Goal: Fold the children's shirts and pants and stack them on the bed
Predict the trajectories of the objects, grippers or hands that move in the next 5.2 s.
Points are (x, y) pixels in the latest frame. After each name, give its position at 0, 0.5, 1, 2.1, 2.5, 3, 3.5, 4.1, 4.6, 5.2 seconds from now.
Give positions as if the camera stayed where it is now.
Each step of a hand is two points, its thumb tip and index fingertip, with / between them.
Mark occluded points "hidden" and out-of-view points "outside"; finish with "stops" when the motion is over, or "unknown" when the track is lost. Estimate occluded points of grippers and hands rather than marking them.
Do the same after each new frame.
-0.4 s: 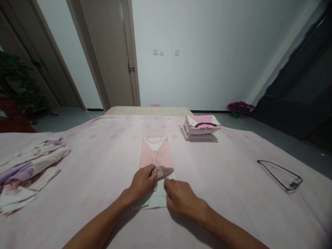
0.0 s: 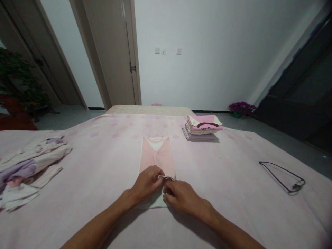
left hand: (160, 179)/(162, 180) (156, 189)/(162, 187) (159, 178)/(163, 178) (158, 164)/(158, 153) (159, 164)/(157, 152) (160, 165)/(157, 154) (152, 174)/(151, 162) (148, 177)/(150, 166) (153, 156)/(152, 156) (150, 156)/(150, 158)
right hand: (170, 194)/(168, 194) (177, 192)/(171, 188) (174, 177)/(170, 177) (171, 145)/(168, 138) (171, 145)/(169, 139) (164, 147)/(164, 140) (162, 168)/(159, 157) (162, 173)/(158, 165) (164, 172)/(159, 166) (162, 158)/(161, 149)

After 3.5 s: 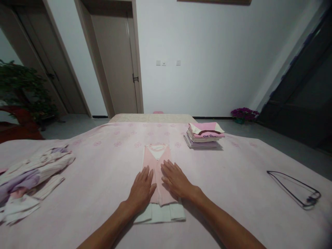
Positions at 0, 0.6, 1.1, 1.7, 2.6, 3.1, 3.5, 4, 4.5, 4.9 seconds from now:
left hand: (154, 184)/(153, 171) (149, 188)/(151, 176) (154, 166)/(154, 166) (152, 165)/(152, 168) (160, 177)/(160, 166) (149, 163)/(150, 155) (152, 156)/(149, 148) (162, 171)/(164, 159) (165, 174)/(165, 161) (155, 175)/(159, 167)
right hand: (163, 178)/(161, 166) (164, 183)/(160, 175) (165, 182)/(161, 176) (164, 167)/(163, 158) (163, 175)/(164, 162) (165, 179)/(164, 167) (165, 179)/(163, 167) (167, 174)/(165, 164) (165, 155)/(166, 147) (171, 163)/(169, 155)

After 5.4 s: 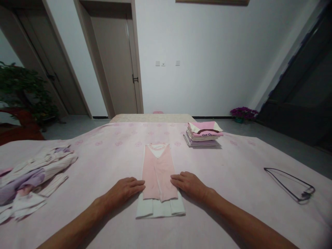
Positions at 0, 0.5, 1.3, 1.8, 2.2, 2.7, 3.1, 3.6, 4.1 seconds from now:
white shirt with pink sleeves: (159, 178) (159, 179) (159, 173) (159, 162) (158, 163) (159, 163) (159, 163) (157, 170) (157, 180)
left hand: (139, 191)/(147, 189) (140, 190)/(144, 188) (145, 182)/(148, 183) (147, 164)/(144, 169) (144, 164)/(143, 159) (154, 175)/(153, 161) (143, 179)/(146, 166) (140, 186)/(148, 180) (141, 188)/(148, 178)
right hand: (177, 185)/(170, 184) (176, 187)/(168, 181) (177, 179)/(170, 177) (172, 160)/(171, 162) (174, 160)/(174, 153) (167, 166)/(167, 156) (176, 177)/(173, 163) (176, 184)/(169, 181) (176, 187)/(167, 176)

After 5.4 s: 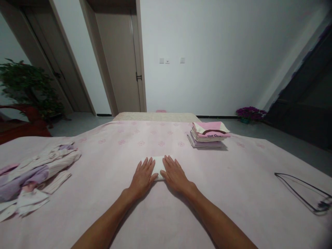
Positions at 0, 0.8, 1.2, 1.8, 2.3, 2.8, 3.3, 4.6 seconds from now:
white shirt with pink sleeves: (159, 169) (159, 169) (162, 161) (162, 171) (164, 171) (171, 177) (199, 138) (212, 125)
left hand: (156, 173)/(155, 161) (147, 163)/(146, 161) (143, 166)/(148, 161) (154, 183)/(158, 177) (151, 184)/(157, 180) (169, 196)/(175, 196) (156, 177)/(159, 169) (156, 176)/(159, 175)
right hand: (163, 170)/(163, 158) (174, 166)/(175, 165) (181, 164)/(177, 161) (174, 181)/(166, 173) (185, 175)/(183, 173) (180, 175)/(179, 175) (205, 141)/(209, 139) (215, 130)/(217, 129)

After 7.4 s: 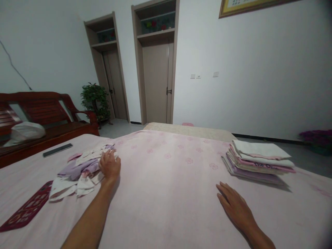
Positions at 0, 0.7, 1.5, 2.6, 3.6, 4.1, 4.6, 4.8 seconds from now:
cream striped pants: (96, 156) (102, 154) (153, 185) (159, 191) (198, 198) (198, 197) (196, 195) (197, 187)
left hand: (116, 157)/(115, 151) (115, 150)/(115, 151) (153, 177)/(153, 175) (187, 216)/(194, 207) (162, 198)/(170, 189) (162, 177)/(163, 178) (159, 165)/(158, 164) (151, 163)/(148, 159)
right hand: (220, 195)/(217, 187) (221, 195)/(218, 187) (223, 196)/(219, 188) (205, 206)/(203, 204) (259, 204)/(251, 188) (276, 212)/(259, 189) unknown

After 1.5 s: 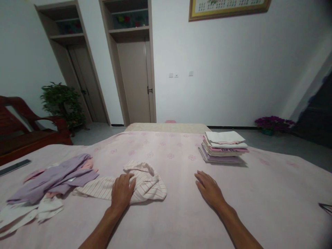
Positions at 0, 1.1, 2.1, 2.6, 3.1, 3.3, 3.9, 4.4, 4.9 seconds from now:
cream striped pants: (132, 186) (136, 191) (177, 189) (177, 188) (176, 186) (176, 179) (173, 184) stops
left hand: (133, 178)/(134, 176) (164, 208)/(170, 198) (143, 197)/(152, 186) (143, 177)/(144, 177) (140, 165)/(139, 165) (131, 165)/(129, 161) (130, 164)/(129, 167) (134, 157)/(131, 155) (120, 184)/(116, 186)
right hand: (199, 182)/(196, 175) (182, 195)/(180, 194) (224, 181)/(219, 170) (234, 186)/(224, 170) unknown

